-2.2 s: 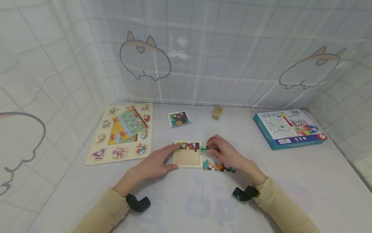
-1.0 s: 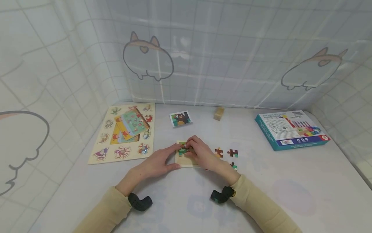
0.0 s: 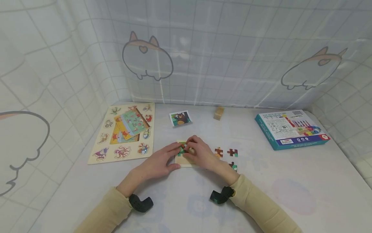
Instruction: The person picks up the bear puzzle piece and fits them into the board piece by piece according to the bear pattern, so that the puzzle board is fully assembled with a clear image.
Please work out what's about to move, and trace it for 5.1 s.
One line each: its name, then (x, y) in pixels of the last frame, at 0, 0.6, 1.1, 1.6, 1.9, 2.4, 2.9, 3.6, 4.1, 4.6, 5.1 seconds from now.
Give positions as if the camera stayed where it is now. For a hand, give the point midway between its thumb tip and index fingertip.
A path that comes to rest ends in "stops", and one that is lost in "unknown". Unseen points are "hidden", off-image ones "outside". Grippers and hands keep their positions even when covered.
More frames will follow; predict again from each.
right hand: (179, 155) (187, 147) (187, 147) (187, 147) (187, 147) (187, 147) (188, 145) (214, 144) (217, 151) (217, 154) (216, 154)

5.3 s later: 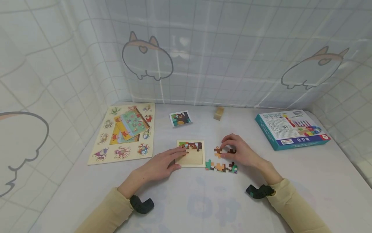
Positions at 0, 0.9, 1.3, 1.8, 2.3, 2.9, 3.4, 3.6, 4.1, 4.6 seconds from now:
brown and orange puzzle piece: (219, 152) (218, 152) (218, 150) (212, 141) (195, 142) (190, 149) stops
right hand: (216, 154) (217, 153) (217, 150) (210, 142) (193, 143) (188, 148) (189, 152) stops

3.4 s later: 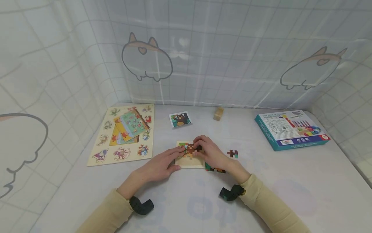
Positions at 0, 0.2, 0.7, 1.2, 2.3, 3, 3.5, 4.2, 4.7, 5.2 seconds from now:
right hand: (189, 153) (188, 154) (188, 156) (188, 155) (190, 152) (190, 150) (190, 150) (221, 148) (230, 152) (231, 156)

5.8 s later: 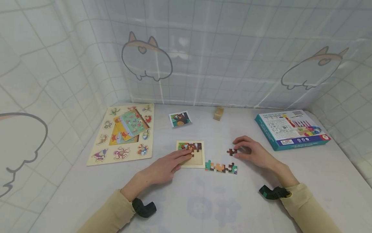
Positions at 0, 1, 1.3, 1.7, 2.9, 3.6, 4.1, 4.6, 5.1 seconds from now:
dark brown puzzle piece with teal corner: (232, 152) (232, 151) (231, 149) (215, 150) (197, 152) stops
right hand: (230, 155) (231, 154) (229, 153) (213, 153) (194, 154) stops

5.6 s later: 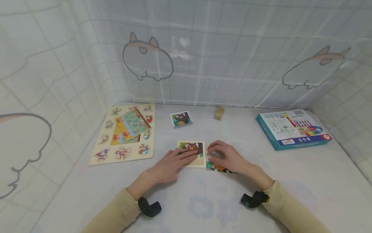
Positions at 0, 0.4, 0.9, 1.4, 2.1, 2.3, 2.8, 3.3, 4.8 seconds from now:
teal corner puzzle piece: (210, 166) (211, 166) (211, 165) (210, 164) (207, 161) (202, 159) (196, 157) (195, 157) (183, 158)
right hand: (203, 158) (207, 169) (208, 169) (208, 168) (205, 165) (199, 164) (189, 160) (193, 163) (181, 162)

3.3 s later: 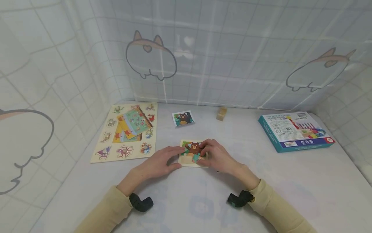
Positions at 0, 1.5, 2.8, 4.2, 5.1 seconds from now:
teal corner puzzle piece: (196, 157) (185, 158) stops
right hand: (195, 163) (183, 162) (188, 154) unknown

